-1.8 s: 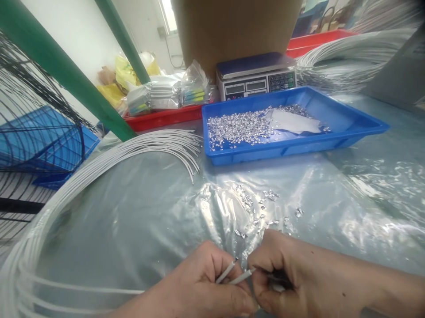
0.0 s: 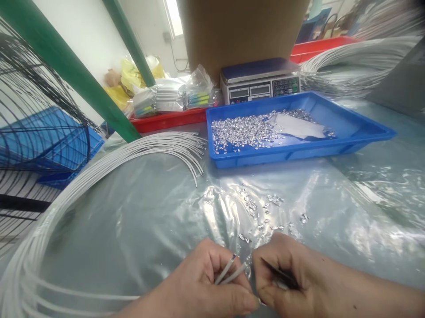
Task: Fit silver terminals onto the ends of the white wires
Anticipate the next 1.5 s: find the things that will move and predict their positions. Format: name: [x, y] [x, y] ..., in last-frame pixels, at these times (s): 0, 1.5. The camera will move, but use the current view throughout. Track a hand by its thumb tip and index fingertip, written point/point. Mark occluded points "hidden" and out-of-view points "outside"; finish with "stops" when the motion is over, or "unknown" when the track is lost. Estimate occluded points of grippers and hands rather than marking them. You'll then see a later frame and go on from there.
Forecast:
small bunch of white wires: [86, 303] [227, 260]
small black snips: [282, 276] [279, 246]
left hand: [259, 307]/[243, 311] [257, 270]/[249, 303]
right hand: [277, 298]/[281, 309] [257, 256]/[275, 267]

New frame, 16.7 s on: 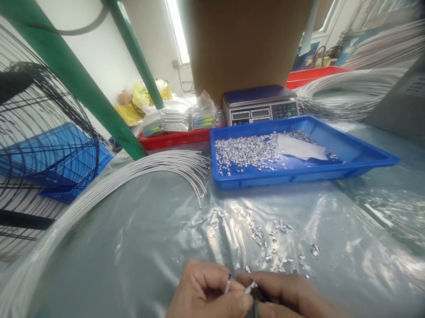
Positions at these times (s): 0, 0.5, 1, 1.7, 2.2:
small bunch of white wires: hidden [219, 292] [225, 299] [229, 306] [229, 299]

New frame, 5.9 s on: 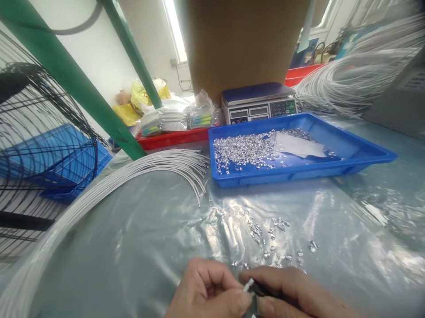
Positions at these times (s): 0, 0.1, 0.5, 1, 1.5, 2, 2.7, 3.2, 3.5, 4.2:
small bunch of white wires: hidden hidden [258, 307] outside outside [262, 317] [258, 310] outside outside outside
small black snips: hidden hidden hidden hidden [289, 305] [280, 295] [278, 290] hidden hidden hidden

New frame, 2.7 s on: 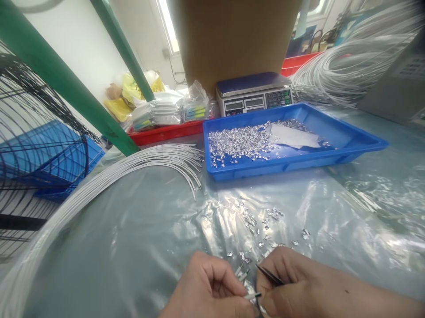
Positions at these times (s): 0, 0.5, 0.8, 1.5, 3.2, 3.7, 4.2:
large bundle of white wires: [88, 188] [88, 188] [88, 188] [88, 188] [69, 282] [67, 277] [45, 293]
small bunch of white wires: [251, 297] outside outside outside hidden hidden hidden
left hand: [260, 311]/[241, 305] [257, 293]/[252, 317] [254, 289]/[251, 317] outside/[247, 304] outside outside outside
right hand: [268, 304]/[265, 304] [257, 245]/[275, 265] [263, 229]/[274, 243] [266, 211]/[262, 211] unknown

